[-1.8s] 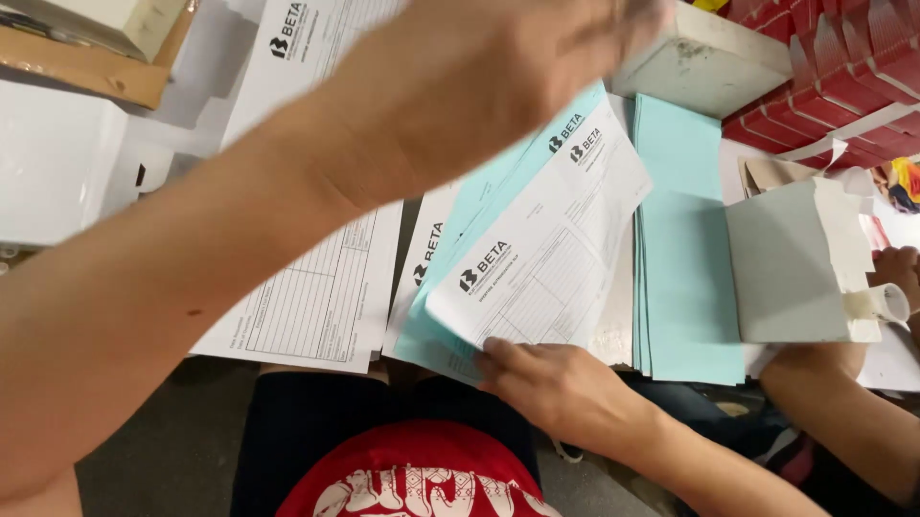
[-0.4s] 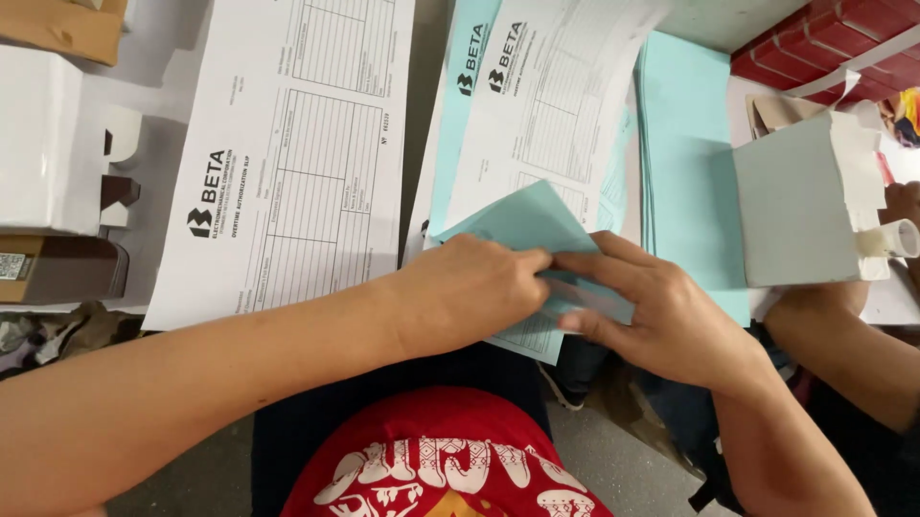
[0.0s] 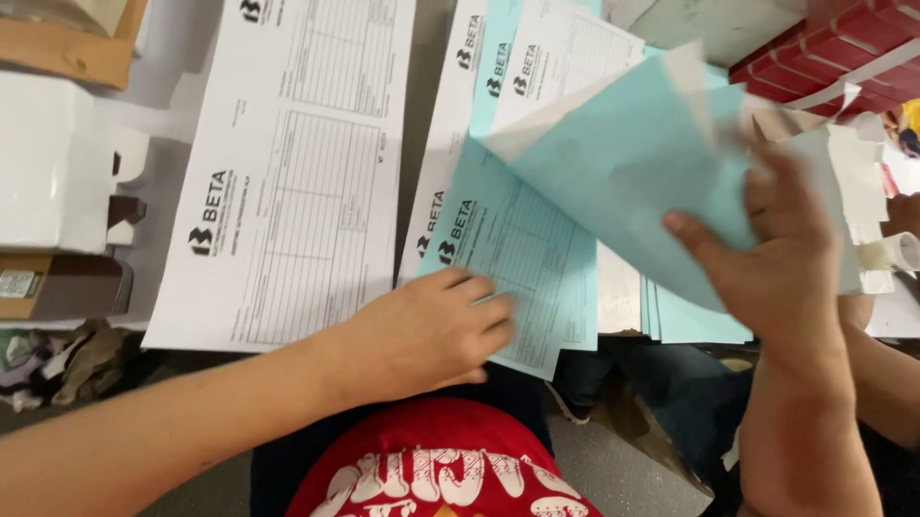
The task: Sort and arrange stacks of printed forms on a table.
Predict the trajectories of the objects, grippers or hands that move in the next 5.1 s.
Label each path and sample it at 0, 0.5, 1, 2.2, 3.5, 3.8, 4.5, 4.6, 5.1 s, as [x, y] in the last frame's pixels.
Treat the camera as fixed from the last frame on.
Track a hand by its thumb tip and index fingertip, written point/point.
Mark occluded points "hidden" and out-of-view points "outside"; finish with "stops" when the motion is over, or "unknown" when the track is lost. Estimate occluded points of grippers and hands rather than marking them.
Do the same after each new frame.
bunch of collated white and blue forms: [618, 165] [672, 147] [576, 166] [721, 38] outside outside [390, 153] [393, 146] [423, 202]
blue printed form sheet: [520, 237] [515, 200] outside [479, 257] [541, 147] stops
left hand: [478, 366]/[494, 330] [488, 297]/[480, 279] [530, 75]/[530, 60] [481, 360]/[510, 323] outside outside [176, 237]/[119, 191] [193, 228]/[154, 198] [258, 166]/[180, 88]
right hand: [664, 228]/[706, 182] [765, 175]/[759, 147] [495, 359]/[519, 309] [773, 238]/[764, 183] [877, 160]/[892, 116] [846, 104]/outside [586, 238]/[613, 229] [575, 239]/[604, 224] [628, 281]/[635, 271]

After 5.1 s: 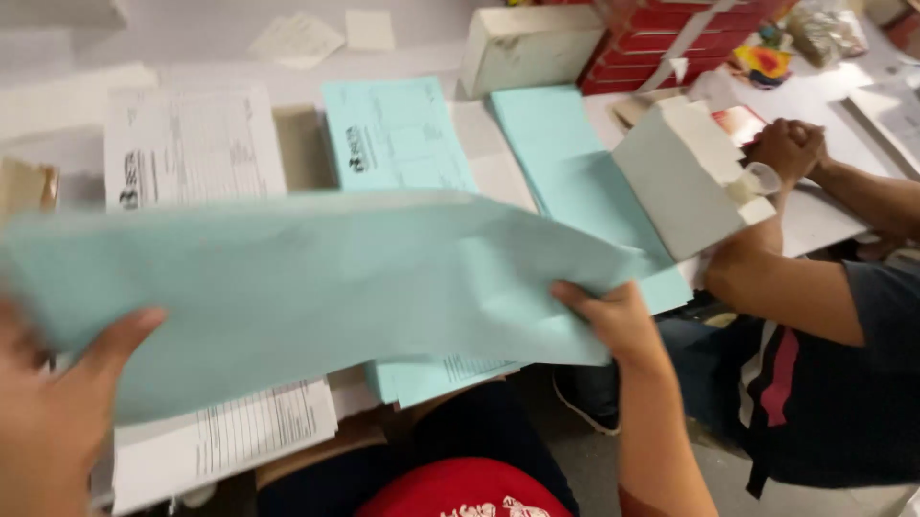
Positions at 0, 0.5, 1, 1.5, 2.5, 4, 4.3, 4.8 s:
bunch of collated white and blue forms: [345, 287] [589, 219] [572, 190] [512, 207] stops
bunch of collated white and blue forms: hidden hidden hidden hidden hidden [359, 212] [188, 235] [283, 235]
left hand: [167, 317]/[80, 278] [433, 422]/[431, 369] [421, 422]/[420, 376] [433, 426]/[429, 374] [121, 481]/[106, 463] [193, 472]/[194, 455] [191, 472]/[186, 450] [211, 477]/[190, 432]
right hand: [556, 291]/[562, 278] [655, 307]/[662, 293] [632, 296]/[719, 297] [666, 305]/[703, 278] [248, 481]/[214, 422] [405, 242]/[360, 206] [220, 484]/[186, 417] [358, 353]/[329, 327]

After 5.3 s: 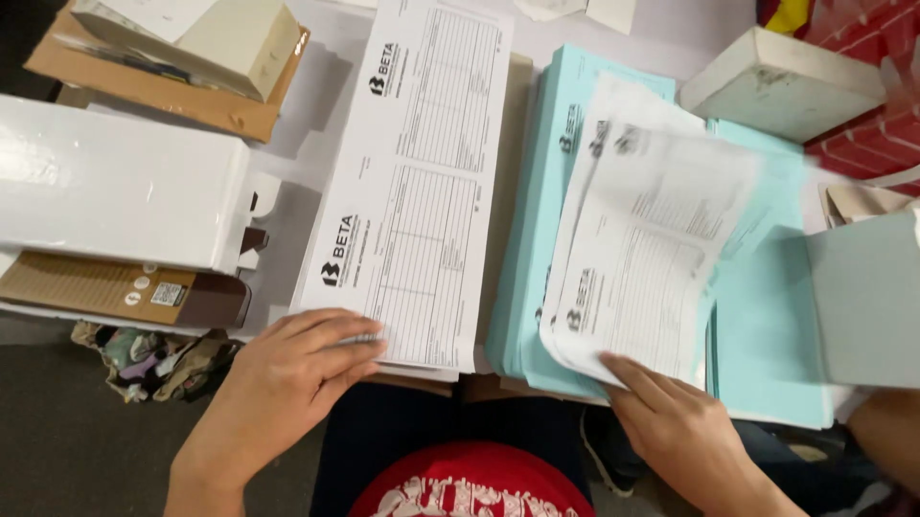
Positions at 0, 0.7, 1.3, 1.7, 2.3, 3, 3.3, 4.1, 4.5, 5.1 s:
bunch of collated white and blue forms: [654, 244] [591, 150] [557, 205] [640, 261] [660, 244] [561, 160] [600, 240] [709, 195] [453, 209] [585, 244]
left hand: [369, 377]/[377, 352] [351, 372]/[364, 353] [388, 401]/[383, 352] [374, 393]/[375, 372] [374, 376]/[379, 363] [401, 398]/[407, 350] [382, 390]/[389, 367] [396, 381]/[411, 360] [418, 390]/[409, 374] [398, 389]/[404, 365]
right hand: [620, 411]/[618, 398] [553, 300]/[528, 262] [631, 276]/[644, 254] [612, 430]/[627, 408] [706, 312]/[717, 287] [640, 273]/[622, 231] [621, 424]/[627, 402] [714, 252]/[742, 193] [494, 364]/[481, 336] [631, 430]/[641, 426]

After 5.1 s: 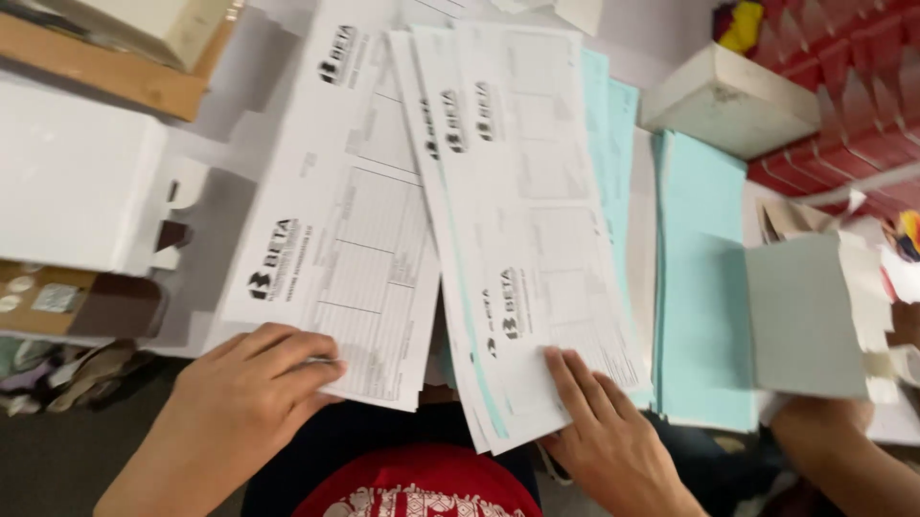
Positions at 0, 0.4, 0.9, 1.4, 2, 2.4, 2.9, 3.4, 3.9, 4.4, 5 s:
bunch of collated white and blue forms: [532, 237] [556, 232] [633, 161] [392, 172] [549, 223] [566, 232] [626, 210] [417, 192] [553, 233] [576, 224] [583, 240]
left hand: [321, 393]/[330, 367] [320, 385]/[327, 363] [332, 376]/[342, 360] [335, 397]/[328, 376] [334, 405]/[347, 372] [328, 392]/[327, 372] [315, 392]/[328, 372] [336, 383]/[353, 356] [311, 402]/[331, 373] [309, 369]/[336, 341] [316, 373]/[348, 341]
right hand: [568, 428]/[577, 423] [558, 417]/[558, 407] [695, 276]/[686, 199] [374, 417]/[391, 363] [568, 416]/[585, 408] [564, 410]/[563, 399] [690, 297]/[703, 290] [378, 406]/[379, 345] [562, 415]/[575, 382] [555, 400]/[566, 387] [616, 361]/[638, 325]

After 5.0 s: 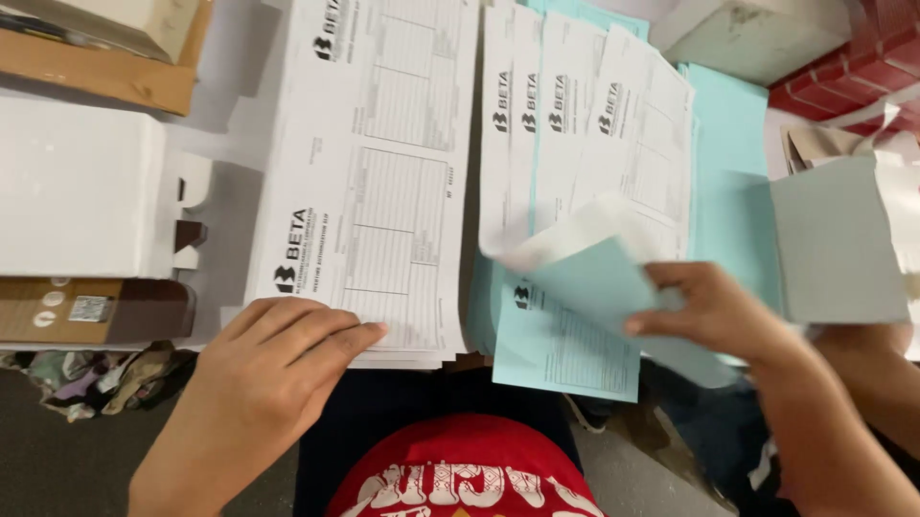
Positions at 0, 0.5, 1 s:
bunch of collated white and blue forms: [597, 201] [489, 141] [605, 203]
left hand: [338, 363]/[367, 328] [342, 366]/[361, 340] [352, 375]/[354, 342]
right hand: [638, 323]/[658, 284] [426, 392]/[420, 324] [629, 364]/[645, 327]

